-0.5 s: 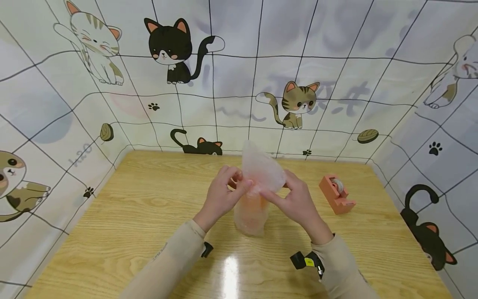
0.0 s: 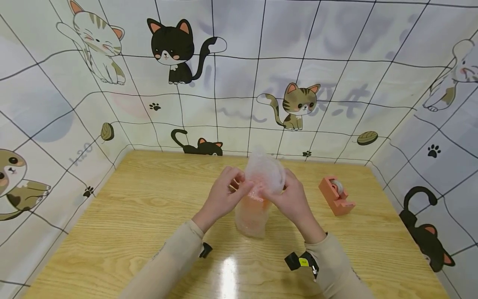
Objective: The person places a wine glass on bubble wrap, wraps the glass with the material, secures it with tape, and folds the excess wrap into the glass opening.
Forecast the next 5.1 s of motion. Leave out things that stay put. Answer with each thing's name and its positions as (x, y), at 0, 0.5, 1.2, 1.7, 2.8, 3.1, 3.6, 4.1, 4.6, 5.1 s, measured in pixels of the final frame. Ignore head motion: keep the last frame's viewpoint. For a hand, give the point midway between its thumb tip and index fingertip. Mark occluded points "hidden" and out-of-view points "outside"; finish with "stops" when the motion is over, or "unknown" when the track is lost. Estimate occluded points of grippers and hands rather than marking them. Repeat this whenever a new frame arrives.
bubble-wrapped orange wine glass: (255, 195) (257, 195) (257, 197) (255, 199) (255, 201) (256, 202) (255, 203) stops
left hand: (251, 185) (254, 180) (256, 186) (257, 187) (255, 186) (257, 182) (262, 188) (259, 192) (259, 192) (260, 203)
right hand: (266, 182) (267, 183) (268, 184) (277, 186) (266, 190) (268, 195) (268, 193) (268, 186) (264, 192) (265, 197)

